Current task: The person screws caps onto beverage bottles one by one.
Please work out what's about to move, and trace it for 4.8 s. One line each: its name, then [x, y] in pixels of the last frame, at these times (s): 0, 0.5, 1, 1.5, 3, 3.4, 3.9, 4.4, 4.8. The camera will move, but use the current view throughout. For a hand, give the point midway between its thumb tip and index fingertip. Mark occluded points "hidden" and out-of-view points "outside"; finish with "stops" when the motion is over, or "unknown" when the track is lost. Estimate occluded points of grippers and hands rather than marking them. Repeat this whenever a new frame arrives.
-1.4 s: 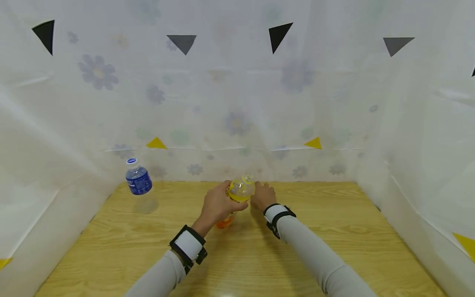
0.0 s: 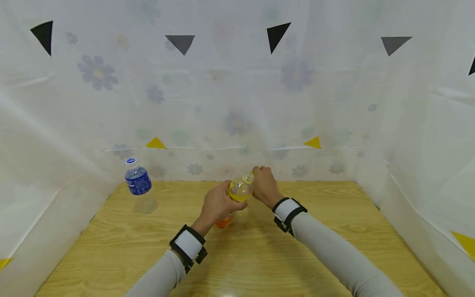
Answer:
yellow bottle cap: hidden [258, 193] [261, 197] [262, 204] [253, 173] stops
right hand: [253, 178] [256, 192] [259, 197] [261, 203] [252, 175] stops

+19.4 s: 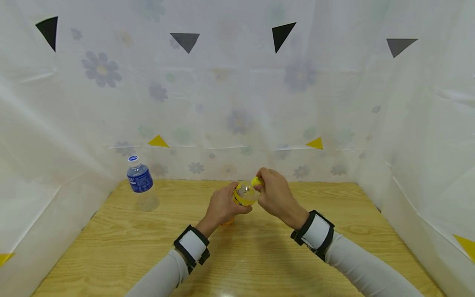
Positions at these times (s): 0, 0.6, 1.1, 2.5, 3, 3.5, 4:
iced tea bottle with yellow label: [241, 200] [241, 200] [240, 199] [240, 200] [240, 200] [235, 199] [181, 171]
yellow bottle cap: [257, 181] [258, 181] [256, 181] [256, 181] [255, 181] [251, 176] [180, 144]
left hand: [250, 197] [250, 198] [249, 196] [249, 198] [249, 198] [244, 191] [187, 164]

